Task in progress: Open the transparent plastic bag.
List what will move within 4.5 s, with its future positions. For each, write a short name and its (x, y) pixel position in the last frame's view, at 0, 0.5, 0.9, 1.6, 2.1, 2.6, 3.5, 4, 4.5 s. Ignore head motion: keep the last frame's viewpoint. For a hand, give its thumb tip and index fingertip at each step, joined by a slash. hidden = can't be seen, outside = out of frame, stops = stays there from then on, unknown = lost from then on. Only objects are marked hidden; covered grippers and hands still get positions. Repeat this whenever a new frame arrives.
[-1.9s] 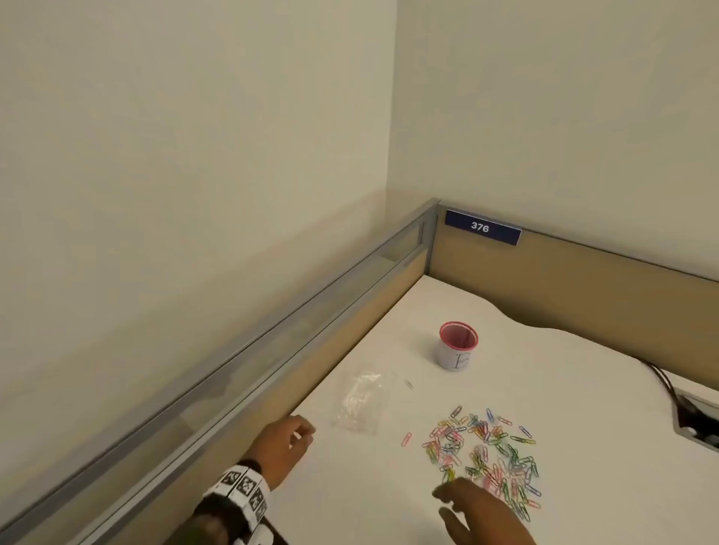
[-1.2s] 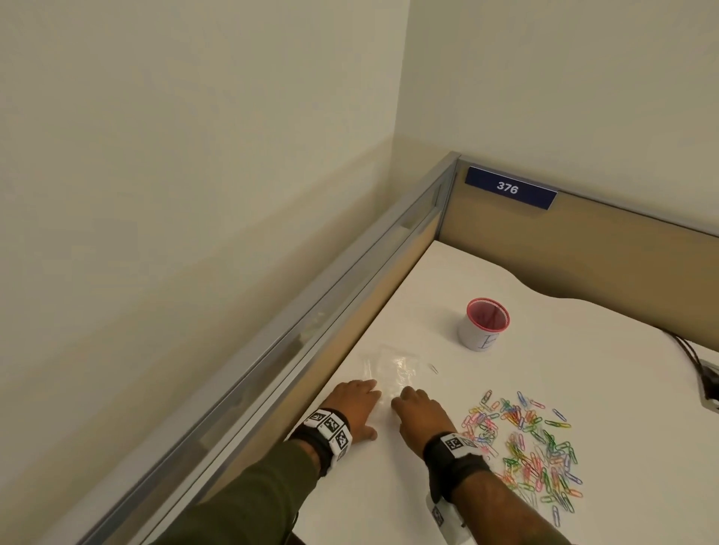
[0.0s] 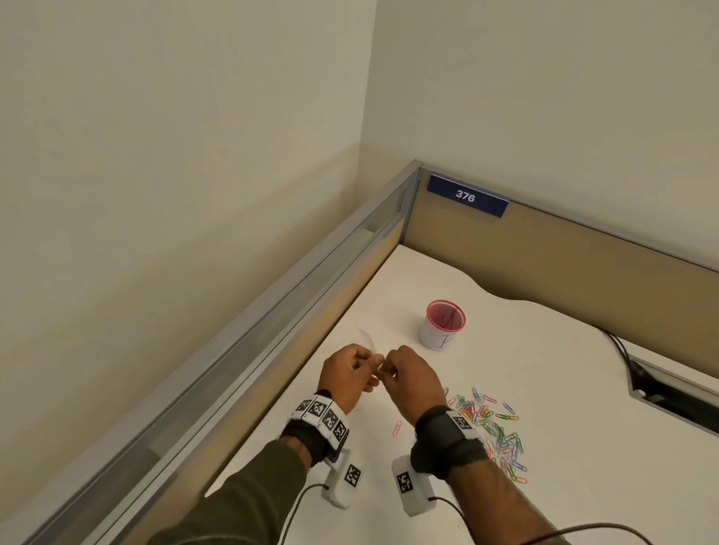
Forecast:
transparent plastic bag: (371, 352) (393, 362) (388, 361) (412, 379) (417, 376) (424, 377) (403, 362) (398, 371) (392, 381)
left hand: (378, 355)/(376, 361) (399, 379)/(403, 380) (405, 378)/(407, 379) (414, 375)/(415, 381) (417, 384)/(416, 389) (421, 384)/(412, 381) (408, 381)/(401, 351) (402, 385)/(395, 359) (419, 398)/(408, 366)
right hand: (382, 369)/(384, 374) (399, 391)/(406, 386) (413, 377)/(415, 382) (424, 377)/(426, 381) (438, 380)/(440, 382) (449, 372)/(443, 371) (413, 359)/(417, 348) (399, 374)/(405, 381) (406, 379)/(401, 378)

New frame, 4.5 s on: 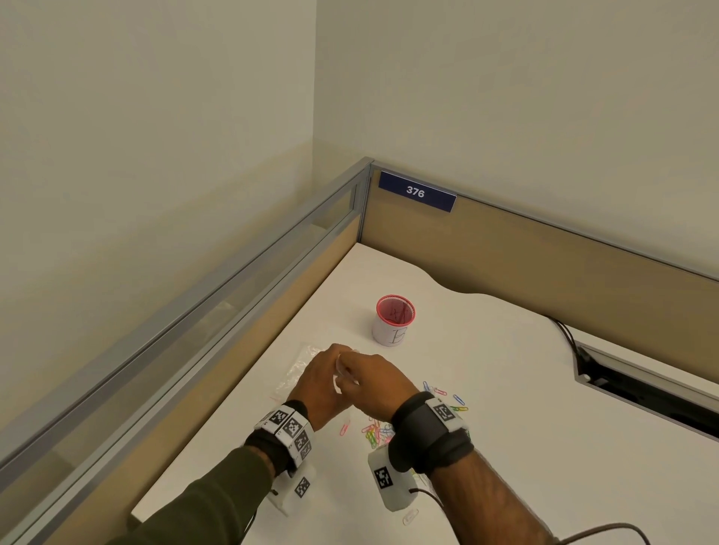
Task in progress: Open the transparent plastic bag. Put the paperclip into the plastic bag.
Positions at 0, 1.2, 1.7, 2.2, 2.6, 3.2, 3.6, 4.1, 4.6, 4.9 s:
transparent plastic bag: (336, 379) (353, 373) (338, 366) (344, 372) (349, 367) (353, 371) (358, 370) (366, 371) (360, 371) (361, 367)
small bunch of paperclips: hidden hidden hidden hidden hidden hidden (427, 405) (401, 353) (362, 353) hidden
left hand: (361, 394)/(351, 362) (359, 392)/(358, 355) (352, 386)/(335, 357) (358, 389)/(343, 361) (363, 387)/(347, 359) (367, 391)/(351, 360) (371, 390)/(356, 358) (380, 391)/(366, 359) (387, 380)/(370, 358) (372, 383)/(360, 358)
right hand: (339, 375)/(336, 374) (340, 381)/(344, 381) (444, 403)/(445, 390) (419, 436)/(436, 414) (426, 424)/(427, 418) (419, 420)/(418, 416) (429, 409)/(427, 413) (404, 345)/(403, 345) (364, 350)/(362, 352) (412, 370)/(414, 367)

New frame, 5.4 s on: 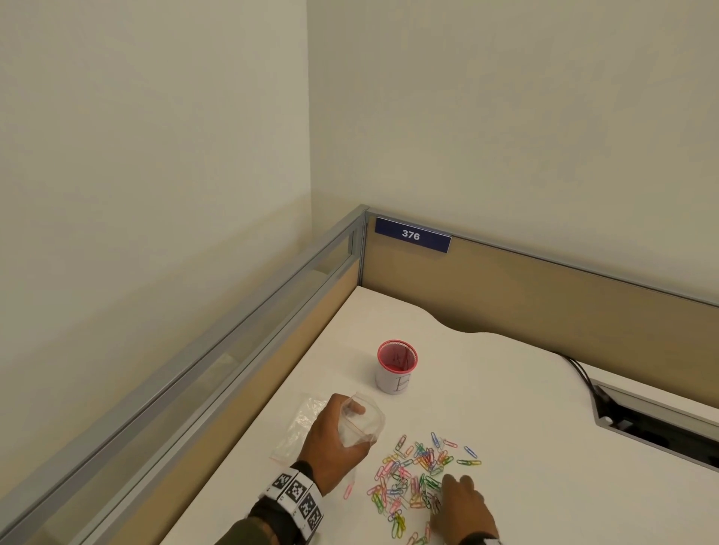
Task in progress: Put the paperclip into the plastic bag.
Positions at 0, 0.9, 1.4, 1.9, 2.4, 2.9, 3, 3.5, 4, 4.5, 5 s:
transparent plastic bag: (359, 421) (346, 422) (345, 423) (350, 424) (354, 423) (365, 427) (363, 430) (368, 432) (355, 432) (348, 441) (345, 453)
pile of colored paperclips: (412, 481) (409, 484) (403, 487) (401, 491) (401, 491) (401, 491) (401, 491) (401, 491) (401, 491) (407, 501) (413, 502)
small bunch of paperclips: hidden hidden hidden (418, 465) (433, 440) (379, 412) (368, 414) hidden hidden hidden hidden
left hand: (374, 440)/(358, 411) (359, 442)/(343, 413) (359, 442)/(343, 413) (363, 442)/(347, 411) (367, 443)/(351, 412) (382, 444)/(366, 412) (383, 442)/(367, 410) (386, 443)/(372, 412) (368, 449)/(353, 421) (361, 458)/(343, 428) (359, 469)/(341, 439)
right hand: (437, 510)/(439, 489) (437, 453)/(437, 443) (411, 490)/(420, 463) (427, 468)/(422, 467) (433, 437)/(432, 440) (377, 402)/(373, 401) (368, 406)/(365, 406) (385, 404)/(375, 402) outside/(478, 526) (432, 544)/outside (457, 479)/(448, 478)

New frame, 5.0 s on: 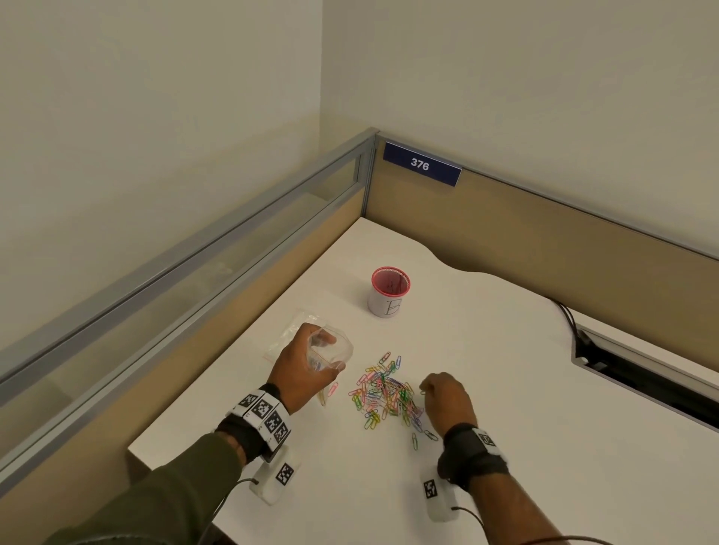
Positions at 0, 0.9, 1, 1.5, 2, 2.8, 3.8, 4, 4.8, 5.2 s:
transparent plastic bag: (329, 352) (331, 344) (333, 346) (331, 341) (340, 339) (355, 338) (358, 338) (356, 337) (342, 333) (344, 338)
pile of colored paperclips: (386, 396) (386, 393) (383, 391) (372, 388) stops
small bunch of paperclips: hidden hidden hidden hidden (391, 389) (398, 318) (364, 321) hidden hidden hidden
left hand: (341, 366)/(327, 340) (343, 358)/(330, 333) (344, 359)/(332, 334) (340, 353)/(332, 329) (349, 350)/(341, 329) (365, 349)/(356, 327) (373, 347)/(363, 324) (367, 346)/(358, 324) (353, 344)/(345, 321) (353, 348)/(345, 325)
right hand: (431, 389)/(423, 388) (411, 429)/(423, 420) (408, 411)/(415, 409) (388, 403)/(392, 388) (398, 392)/(395, 389) (403, 320)/(402, 318) (369, 317)/(361, 317) (406, 321)/(398, 317) (398, 430)/(413, 420) (403, 374)/(401, 357)

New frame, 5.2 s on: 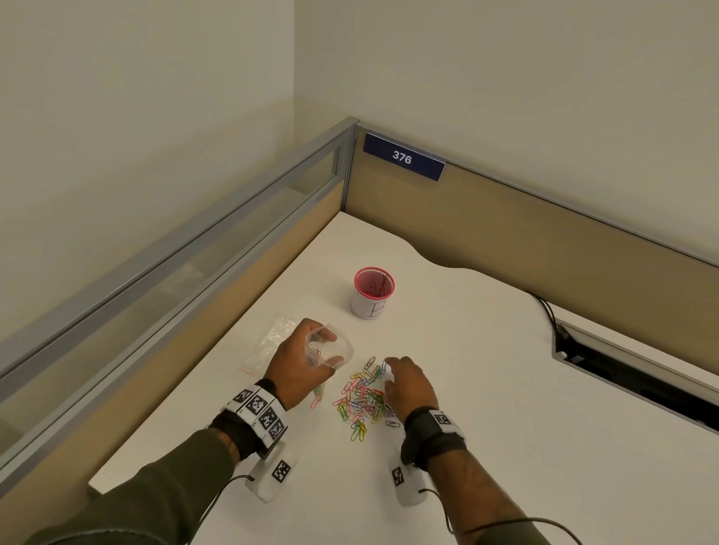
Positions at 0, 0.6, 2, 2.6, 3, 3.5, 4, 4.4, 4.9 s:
transparent plastic bag: (328, 351) (329, 354) (337, 353) (335, 354) (330, 354) (329, 351) (313, 345) (317, 350) (319, 347)
left hand: (338, 361)/(329, 336) (340, 364)/(330, 339) (358, 366)/(346, 337) (346, 364)/(336, 340) (342, 365)/(332, 341) (340, 362)/(329, 338) (325, 355)/(313, 331) (328, 359)/(316, 336) (331, 356)/(319, 332)
right hand: (390, 381)/(387, 363) (376, 428)/(373, 388) (346, 340)/(337, 332) (420, 376)/(408, 368) (389, 411)/(384, 409) (392, 423)/(393, 416) (380, 398)/(365, 365) (366, 431)/(370, 388) (365, 399)/(367, 393)

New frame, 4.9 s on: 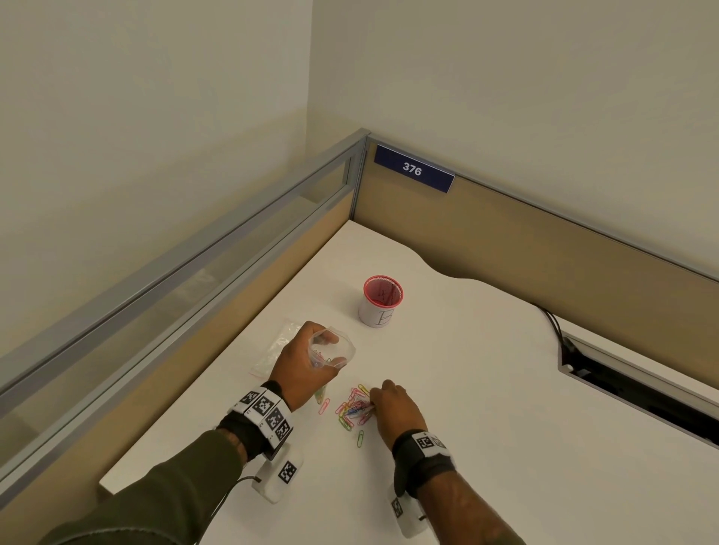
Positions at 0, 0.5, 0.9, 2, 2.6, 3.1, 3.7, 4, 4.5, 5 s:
transparent plastic bag: (330, 353) (341, 356) (345, 355) (328, 351) (328, 353) (337, 357) (340, 362) (346, 361) (340, 361) (340, 359)
pile of colored paperclips: (356, 409) (356, 409) (356, 409) (363, 411) (357, 412) (366, 414) (376, 418) stops
small bunch of paperclips: (370, 405) (406, 374) (360, 345) hidden hidden hidden hidden hidden hidden hidden
small bunch of paperclips: hidden hidden hidden hidden hidden (370, 409) (391, 394) (394, 358) (344, 351) hidden
left hand: (341, 362)/(330, 339) (352, 365)/(341, 342) (358, 367)/(348, 341) (340, 362)/(328, 337) (342, 364)/(329, 339) (350, 370)/(338, 343) (354, 376)/(341, 350) (359, 373)/(348, 347) (360, 372)/(350, 351) (353, 372)/(342, 346)
right hand: (372, 406)/(374, 401) (412, 369)/(407, 368) (365, 333)/(357, 331) (397, 412)/(391, 404) (360, 409)/(359, 403) (371, 420)/(366, 400) (397, 391)/(394, 394) (396, 351)/(396, 350) (347, 353)/(345, 349) (392, 364)/(391, 364)

